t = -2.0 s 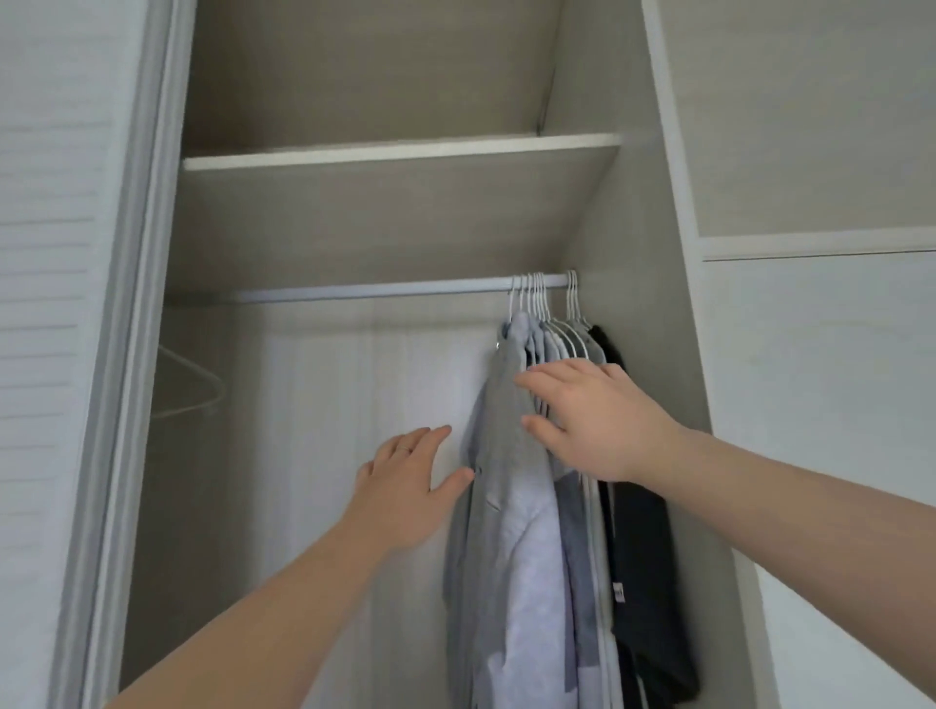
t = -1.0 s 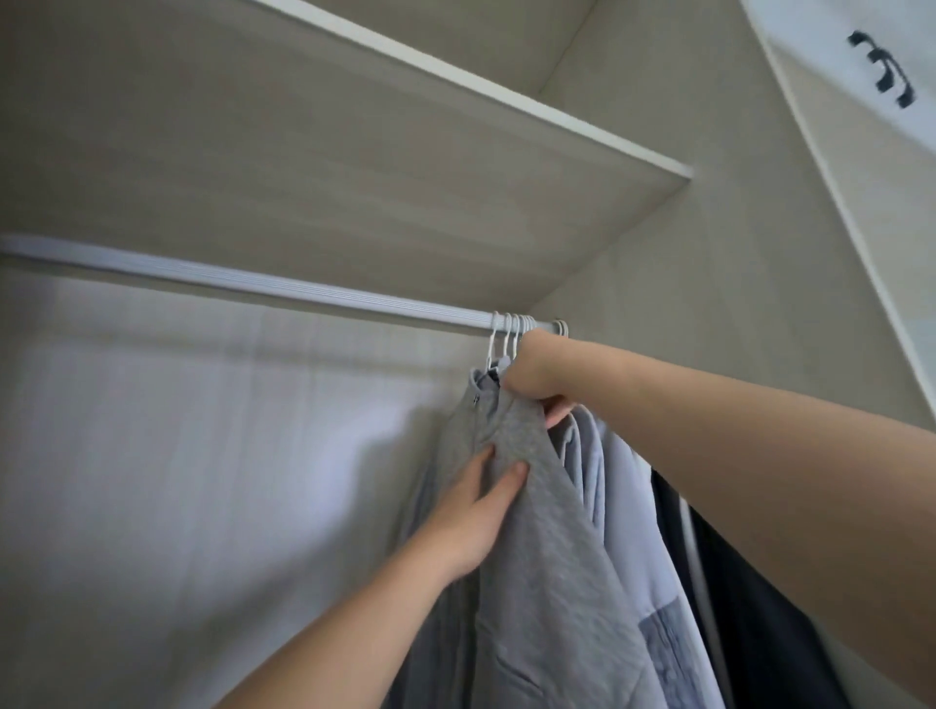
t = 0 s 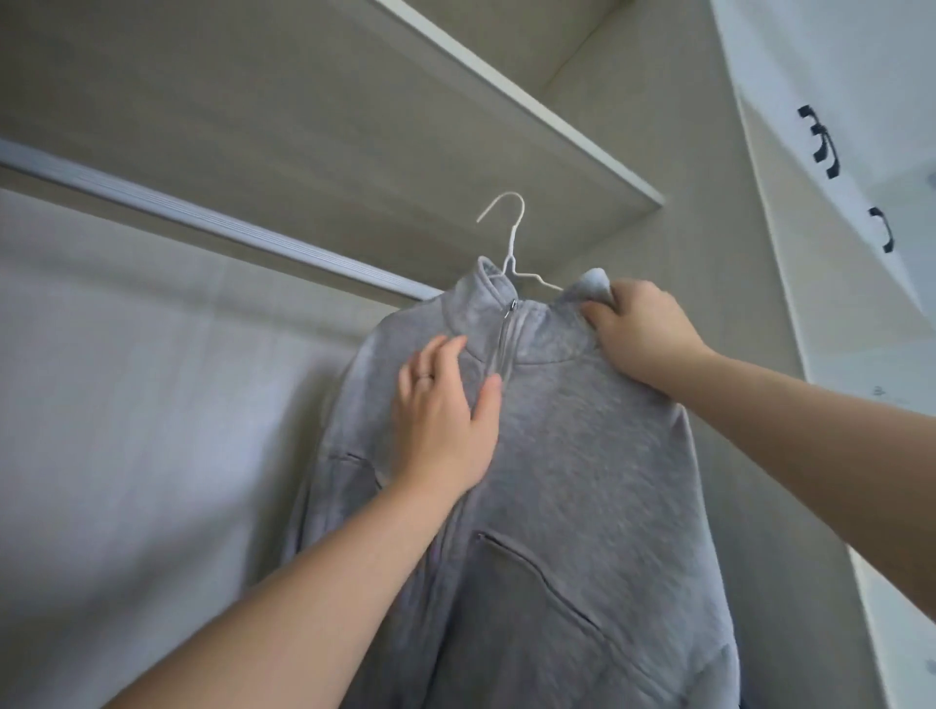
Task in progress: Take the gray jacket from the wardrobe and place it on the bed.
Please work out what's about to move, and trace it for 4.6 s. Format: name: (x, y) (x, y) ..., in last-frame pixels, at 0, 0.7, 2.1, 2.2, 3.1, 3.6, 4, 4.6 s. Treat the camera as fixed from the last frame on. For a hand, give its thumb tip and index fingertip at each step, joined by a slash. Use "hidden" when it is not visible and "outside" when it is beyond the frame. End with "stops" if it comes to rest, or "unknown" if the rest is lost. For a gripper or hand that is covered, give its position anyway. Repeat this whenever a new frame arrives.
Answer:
left hand: (492, 375)/(462, 342) outside unknown

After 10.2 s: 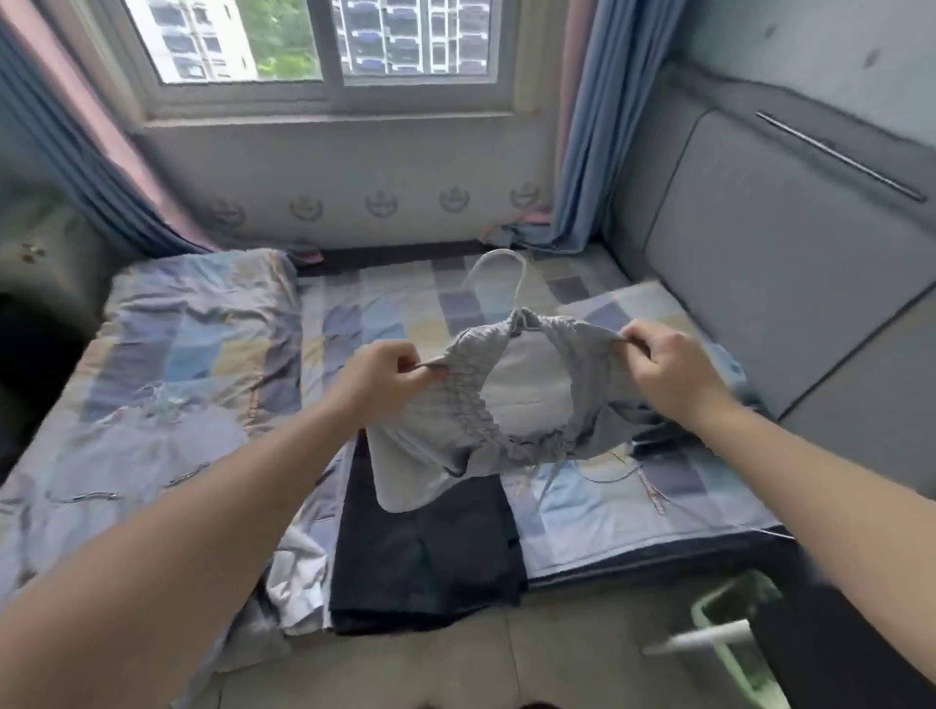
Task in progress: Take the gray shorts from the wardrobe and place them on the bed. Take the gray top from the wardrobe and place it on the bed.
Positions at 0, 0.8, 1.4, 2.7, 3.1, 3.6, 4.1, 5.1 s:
gray shorts with cream drawstrings: (505, 409) (614, 430) (559, 439) (557, 407) (557, 407) hidden hidden hidden
left hand: (446, 367)/(411, 385) (573, 385)/(550, 400) (528, 376)/(513, 381) (497, 364)/(467, 342) (404, 453)/(350, 448) outside unknown
right hand: (624, 345)/(617, 353) (687, 370)/(684, 378) (604, 370)/(611, 363) (532, 350)/(532, 321) (440, 415)/(420, 385) outside unknown

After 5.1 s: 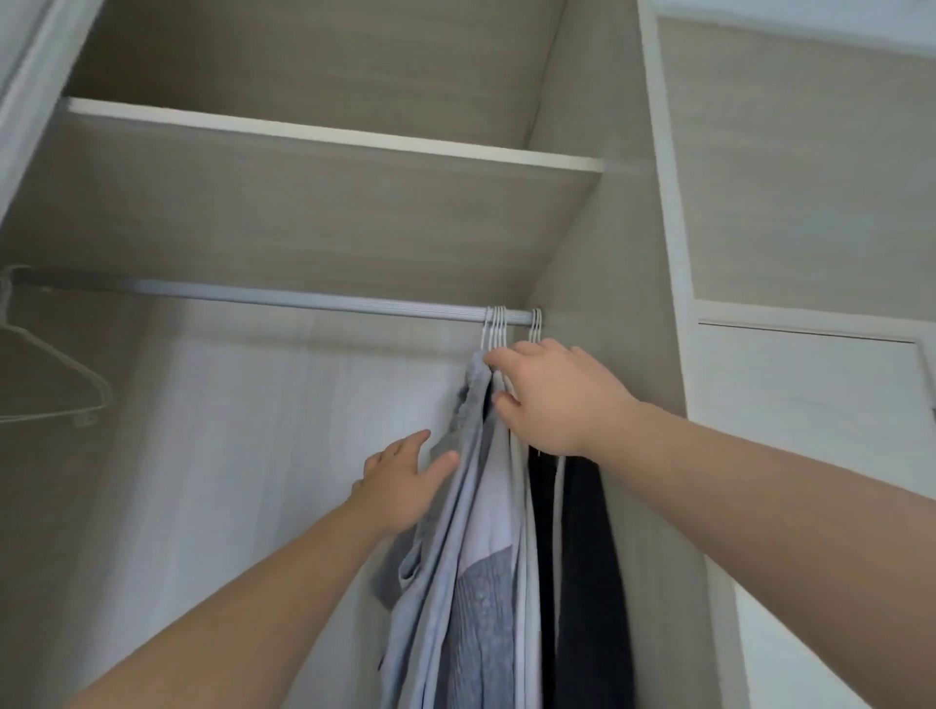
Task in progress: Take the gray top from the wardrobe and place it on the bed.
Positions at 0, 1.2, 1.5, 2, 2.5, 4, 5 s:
gray shorts with white tag: (431, 534) (470, 512) (459, 493) (549, 511) hidden hidden hidden
left hand: (456, 450)/(428, 426) (451, 436)/(463, 422) (416, 415)/(417, 393) (449, 333)/(446, 308) outside unknown
right hand: (499, 389)/(490, 363) (456, 367)/(447, 371) (450, 343)/(457, 369) (604, 283)/(615, 300) unknown

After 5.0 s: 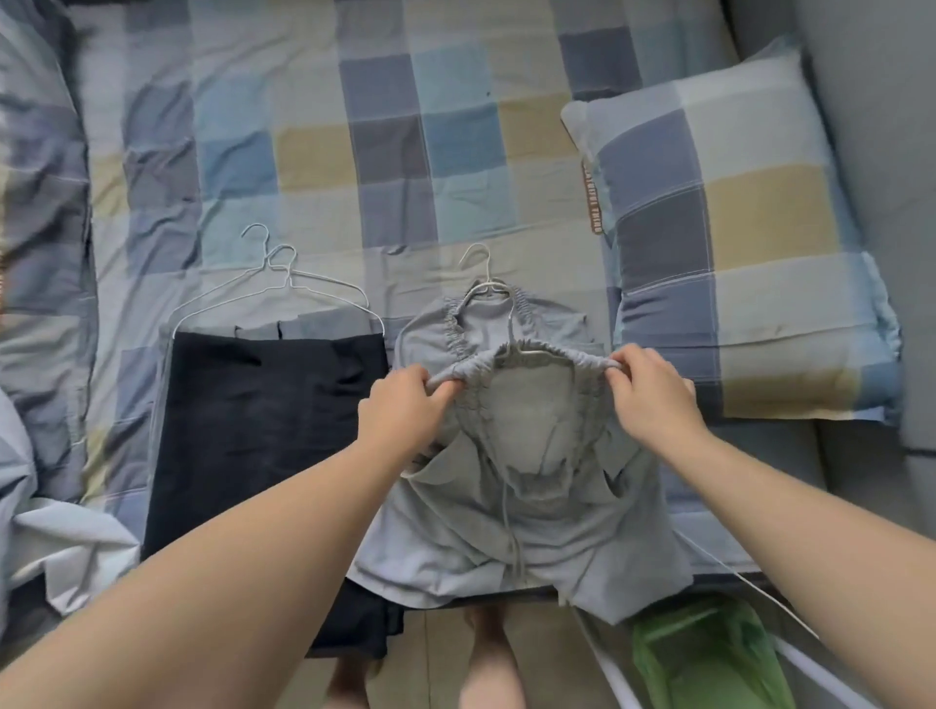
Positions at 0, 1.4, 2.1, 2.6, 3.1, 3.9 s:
gray shorts with white tag: (534, 475) outside hidden hidden hidden hidden
left hand: (457, 375)/(425, 401) outside unknown
right hand: (611, 363)/(609, 368) outside unknown

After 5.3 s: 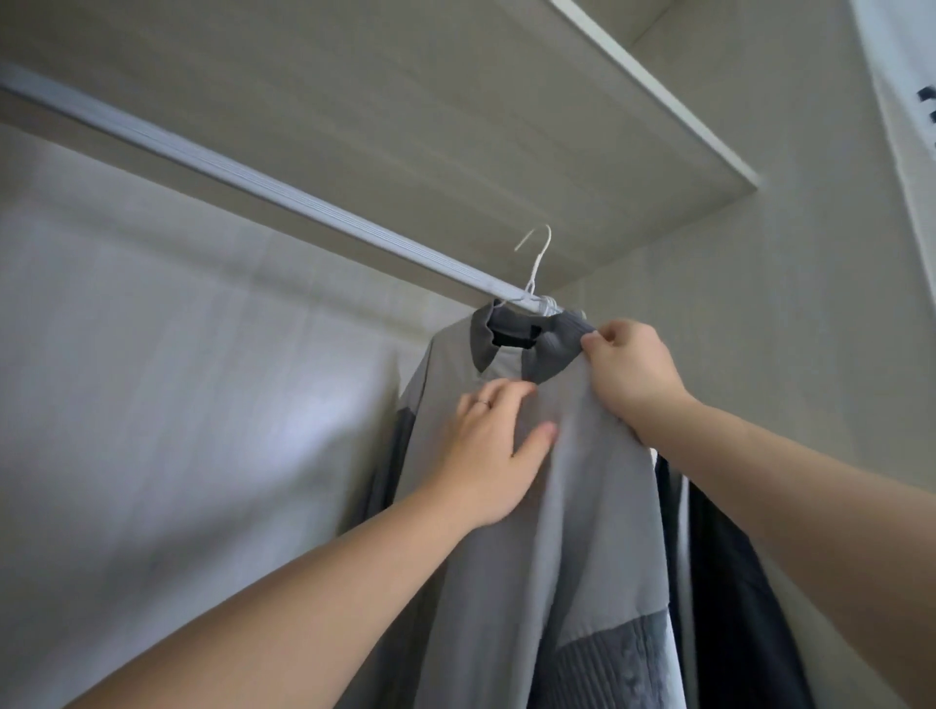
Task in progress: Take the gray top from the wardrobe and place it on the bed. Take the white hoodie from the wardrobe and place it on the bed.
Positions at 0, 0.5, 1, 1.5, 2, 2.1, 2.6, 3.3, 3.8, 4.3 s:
light gray jacket with dark collar: (526, 541) (907, 632) hidden hidden hidden hidden hidden hidden hidden hidden
left hand: (550, 419)/(531, 384) (825, 311)/(754, 256) unknown
right hand: (591, 335)/(586, 351) outside unknown

